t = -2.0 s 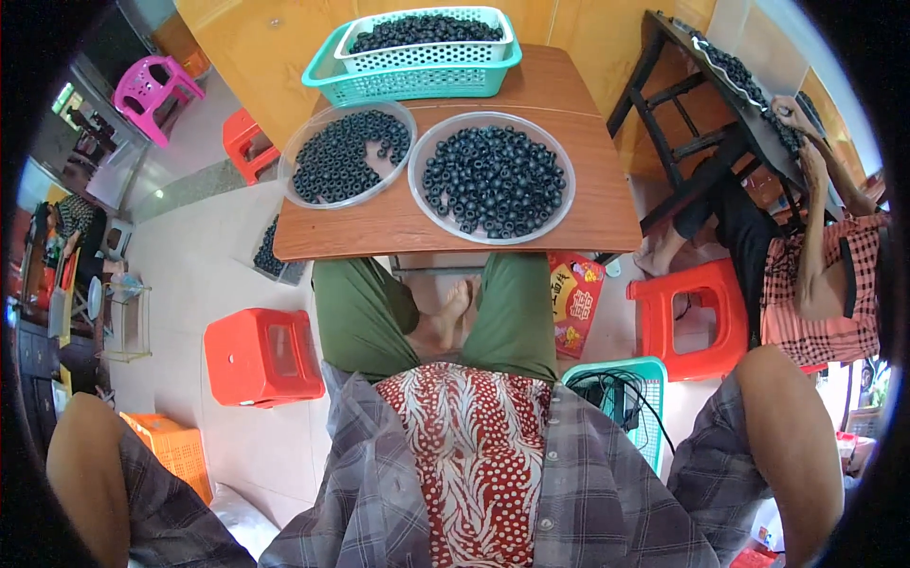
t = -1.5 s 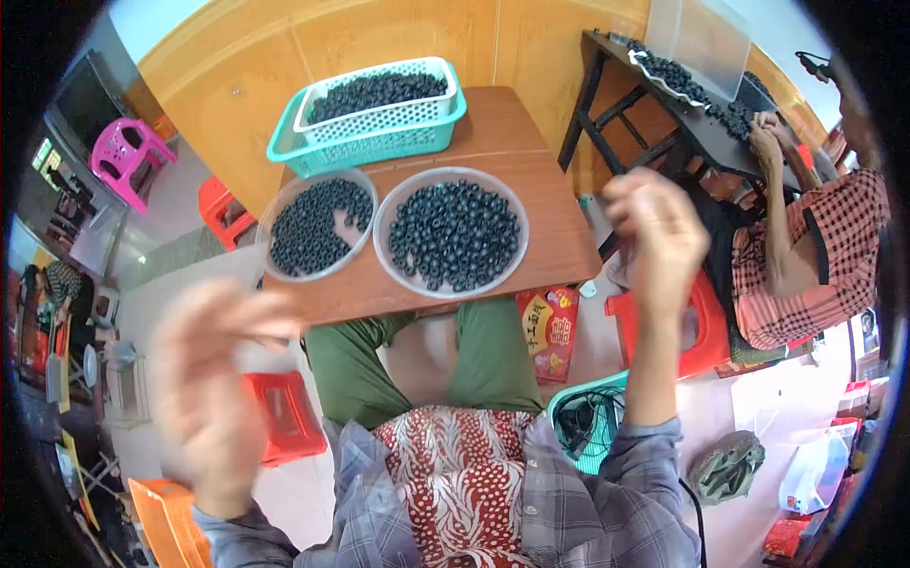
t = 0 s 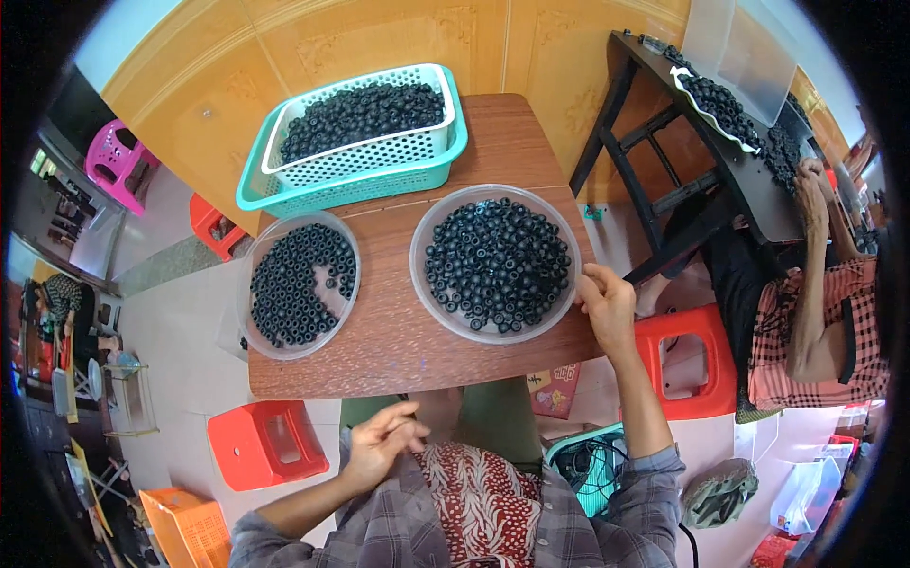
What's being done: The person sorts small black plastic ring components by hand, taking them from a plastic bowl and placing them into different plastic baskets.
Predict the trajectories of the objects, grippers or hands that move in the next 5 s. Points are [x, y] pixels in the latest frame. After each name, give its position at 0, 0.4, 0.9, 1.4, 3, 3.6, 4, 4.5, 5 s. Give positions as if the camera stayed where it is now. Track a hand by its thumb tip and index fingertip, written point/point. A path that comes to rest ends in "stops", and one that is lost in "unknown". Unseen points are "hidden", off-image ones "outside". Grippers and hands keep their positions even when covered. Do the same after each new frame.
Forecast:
left hand: [409, 431]/[412, 404] [362, 448]/[366, 438] [395, 373]/[399, 353] [459, 222]/[478, 203] [491, 233]/[492, 213] [450, 276]/[480, 242] [448, 293]/[468, 261] [470, 300]/[479, 274] [466, 286]/[476, 268]
right hand: [580, 283]/[577, 277] [519, 243]/[517, 229] [521, 240]/[511, 220] [532, 249]/[512, 235] [546, 260]/[540, 249] [547, 266]/[544, 254] [531, 278]/[527, 267] [539, 297]/[538, 286] [536, 299]/[534, 289]

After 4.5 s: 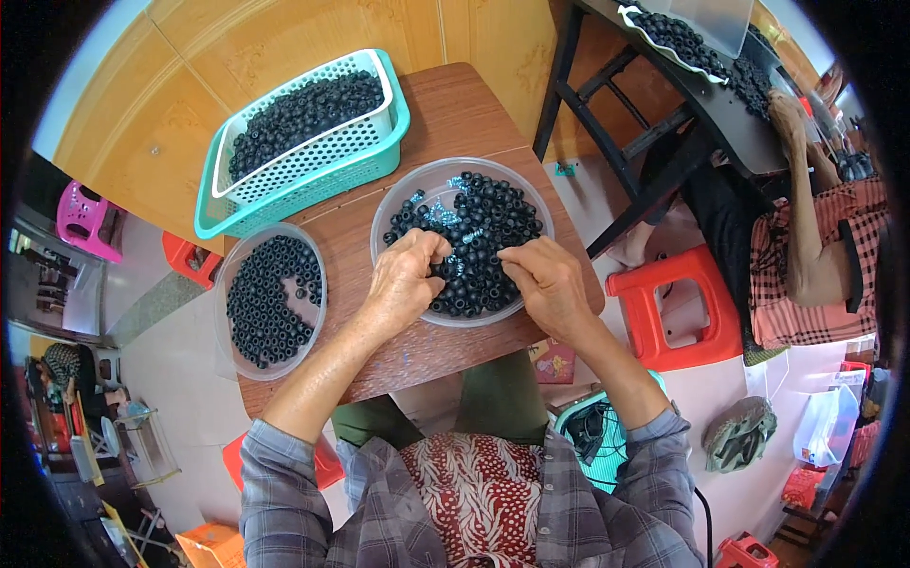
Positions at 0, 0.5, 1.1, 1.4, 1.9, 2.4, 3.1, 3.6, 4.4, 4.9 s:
small black plastic ring: hidden hidden hidden [436, 274] [439, 328] [423, 339] [407, 345] [384, 339] hidden hidden
left hand: [439, 287]/[442, 257] [432, 272]/[439, 252] [436, 269]/[454, 253] [433, 276]/[425, 249] [428, 330]/[423, 310] [414, 348]/[409, 331] [397, 349]/[397, 338] [375, 326]/[385, 323] [447, 274]/[442, 243] [437, 258]/[438, 249]
right hand: [510, 271]/[506, 260] [507, 274]/[503, 264] [498, 270]/[494, 260] [488, 278]/[484, 262] [456, 335]/[445, 318] [436, 355]/[429, 344] [476, 278]/[469, 262] [467, 274]/[476, 271] [462, 267]/[463, 280] [468, 272]/[468, 272]

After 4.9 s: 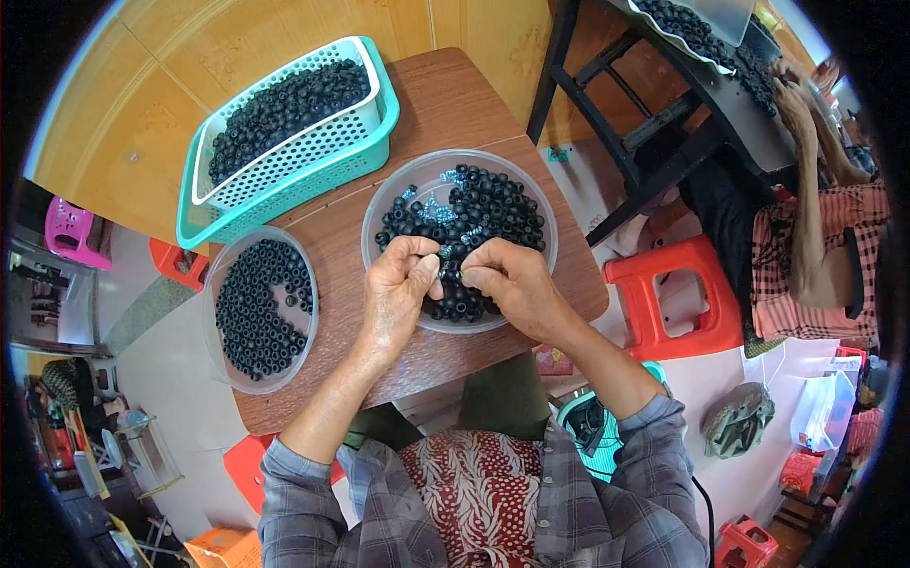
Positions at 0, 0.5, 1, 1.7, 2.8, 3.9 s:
small black plastic ring: hidden hidden [416, 306] [419, 292] [431, 310] [429, 331]
tiny metal insert: [454, 274] [455, 274] [456, 274] [463, 279] [443, 306] hidden
left hand: [434, 261]/[435, 252] [450, 286]/[444, 255] [422, 263]/[432, 265] [411, 287]/[422, 275] [430, 321]/[416, 282] [432, 346]/[409, 310]
right hand: [468, 276]/[467, 275] [460, 278]/[463, 287] [466, 279]/[468, 274] [469, 283]/[472, 274] [453, 313]/[454, 301] [435, 334]/[443, 329]

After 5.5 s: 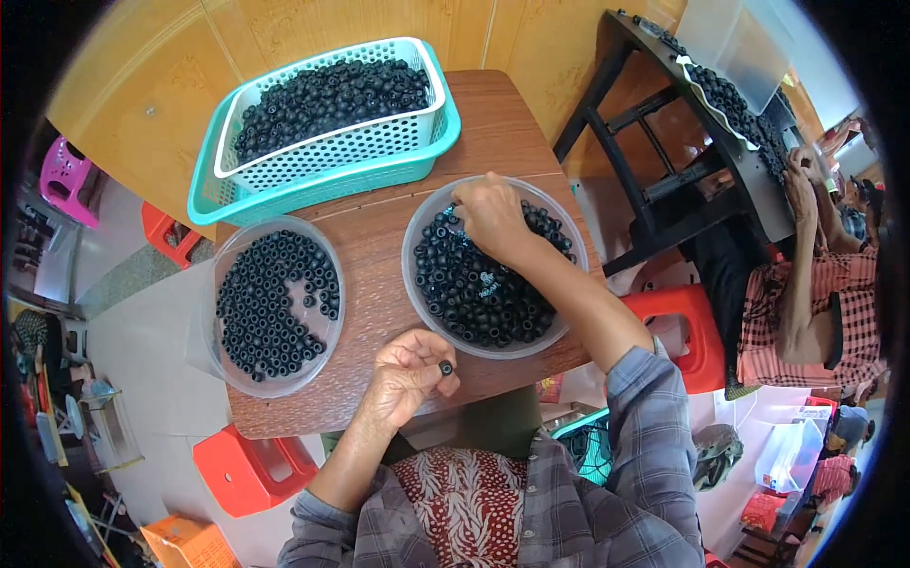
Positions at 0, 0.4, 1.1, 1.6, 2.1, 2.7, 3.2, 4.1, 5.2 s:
small black plastic ring: [445, 368] [448, 368] [448, 367] [480, 349] [474, 340] [478, 343] [476, 345] [477, 340] [457, 343]
left hand: [441, 370]/[440, 352] [442, 368]/[442, 351] [440, 375]/[440, 353] [469, 350]/[461, 328] [465, 343]/[457, 322] [474, 352]/[459, 327] [469, 352]/[455, 327] [466, 346]/[452, 326] [450, 348]/[437, 338]
right hand: [458, 210]/[457, 205] [466, 215]/[469, 212] [484, 321]/[481, 303] [491, 362]/[489, 343] [490, 348]/[487, 335] [490, 350]/[495, 340] [490, 354]/[493, 338] [486, 355]/[494, 330] [465, 360]/[469, 331]

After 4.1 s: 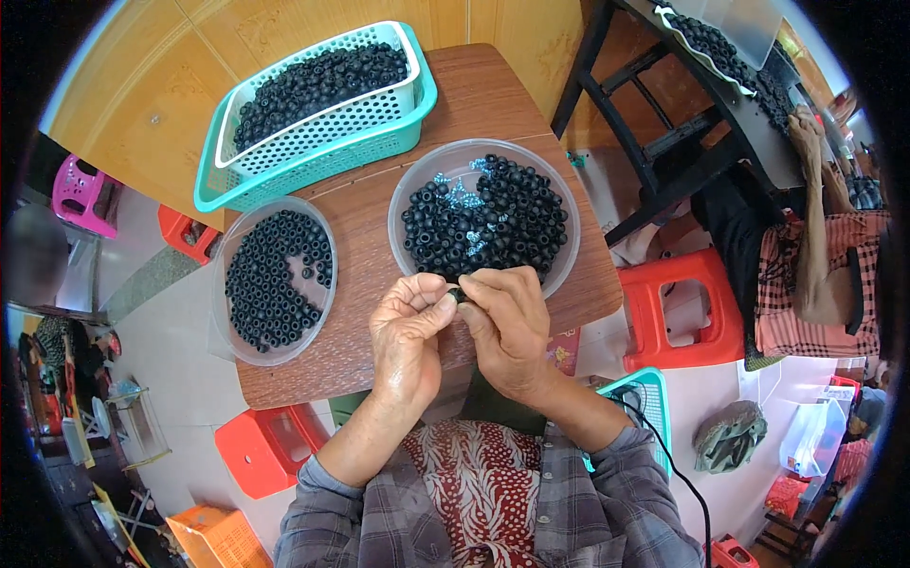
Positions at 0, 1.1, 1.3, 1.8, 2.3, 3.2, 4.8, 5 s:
small black plastic ring: [456, 294] [436, 298] [362, 200] hidden hidden hidden hidden hidden
small black plastic ring: hidden hidden hidden hidden hidden [456, 270] [454, 299] [445, 304]
left hand: [447, 301]/[433, 282] [430, 303]/[417, 293] [358, 209]/[342, 199] [319, 135]/[322, 115] [413, 241]/[431, 232] [446, 272]/[445, 256] [452, 309]/[444, 295] [442, 313]/[434, 298]
right hand: [467, 310]/[469, 281] [448, 316]/[444, 282] [485, 295]/[497, 250] [529, 251]/[528, 237] [521, 268]/[521, 254] [470, 281]/[470, 260] [494, 210]/[496, 206] [477, 174]/[466, 172]

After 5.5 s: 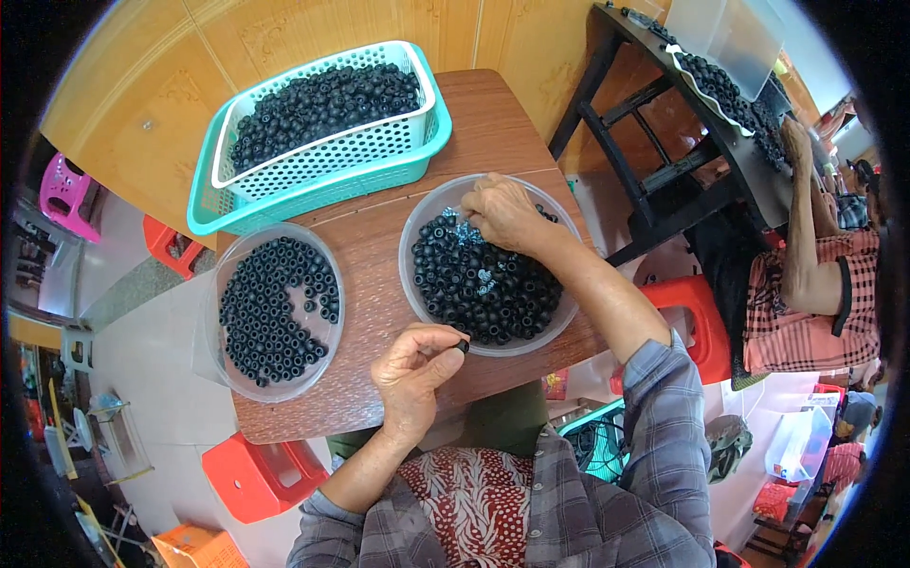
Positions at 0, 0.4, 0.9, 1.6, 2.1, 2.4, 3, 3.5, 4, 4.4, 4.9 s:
small black plastic ring: [462, 346] [461, 343] [478, 290] [482, 311] [474, 316] [479, 331] [448, 361] [443, 360] [434, 346] [455, 296] [426, 321]
tiny metal insert: hidden hidden hidden hidden hidden hidden hidden hidden hidden [475, 304] [441, 329]
left hand: [458, 355]/[452, 342] [458, 351]/[450, 337] [476, 304]/[463, 289] [478, 320]/[466, 303] [471, 325]/[459, 309] [477, 337]/[465, 321] [442, 369]/[436, 356] [436, 365]/[429, 356] [427, 352]/[420, 340] [451, 304]/[439, 290] [422, 326]/[408, 315]
right hand: [474, 218]/[471, 217] [481, 218]/[487, 219] [500, 278]/[500, 290] [496, 306]/[495, 317] [489, 309]/[488, 320] [485, 323]/[493, 336] [508, 298]/[510, 294] [467, 314]/[470, 312] [479, 309]/[482, 300] [478, 318]/[477, 306] [453, 341]/[455, 331]

